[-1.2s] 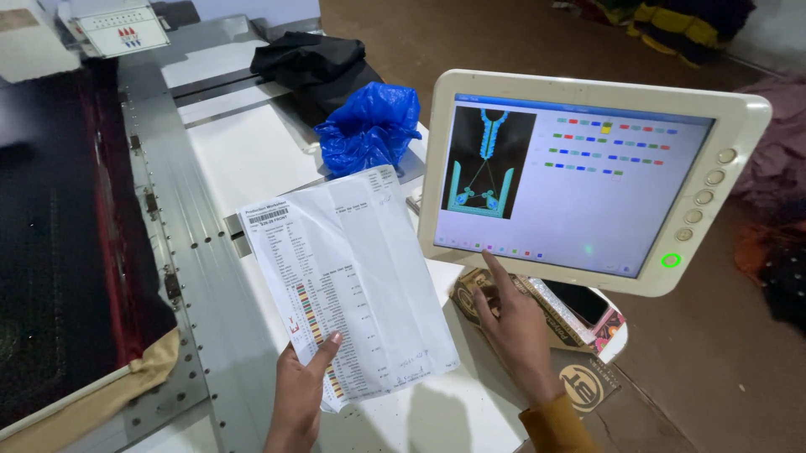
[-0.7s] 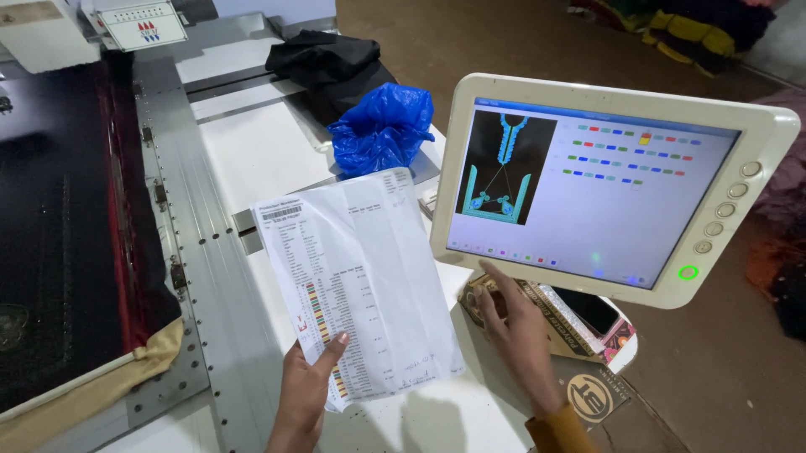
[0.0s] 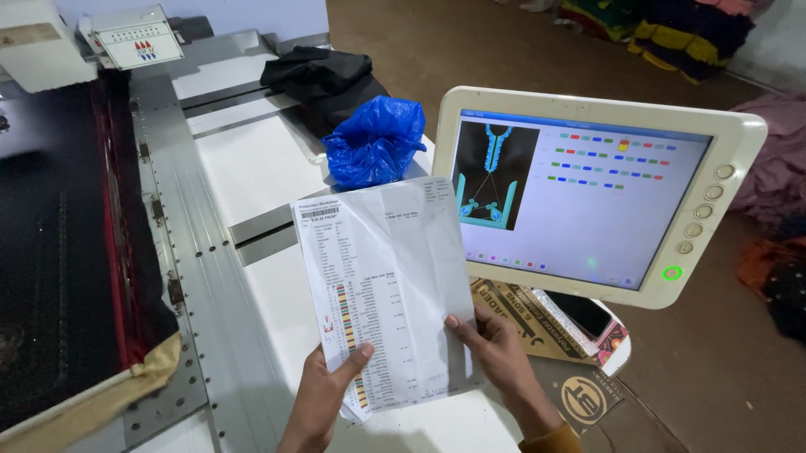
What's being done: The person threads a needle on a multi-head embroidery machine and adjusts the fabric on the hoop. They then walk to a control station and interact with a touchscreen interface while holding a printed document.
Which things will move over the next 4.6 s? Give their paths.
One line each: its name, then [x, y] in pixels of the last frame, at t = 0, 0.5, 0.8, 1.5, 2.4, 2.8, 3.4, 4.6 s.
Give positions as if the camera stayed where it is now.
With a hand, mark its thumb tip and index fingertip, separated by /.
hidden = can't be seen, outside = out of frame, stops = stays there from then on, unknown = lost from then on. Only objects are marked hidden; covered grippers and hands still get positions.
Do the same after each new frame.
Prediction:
white printed worksheet: [387, 293] [391, 299] [388, 305] [377, 319] [364, 306] [360, 307] [355, 307] [382, 316]
left hand: [370, 346]/[370, 329] [376, 354]/[375, 334] [362, 349]/[363, 328] [351, 353]/[351, 333] [349, 342]/[348, 327] [345, 342]/[343, 325] [340, 342]/[339, 329] [347, 340]/[350, 323]
right hand: [451, 321]/[444, 315] [453, 331]/[447, 320] [448, 332]/[442, 327] [429, 326]/[425, 312] [500, 306]/[507, 279] [503, 307]/[516, 274] [513, 304]/[530, 268] [432, 326]/[428, 321]

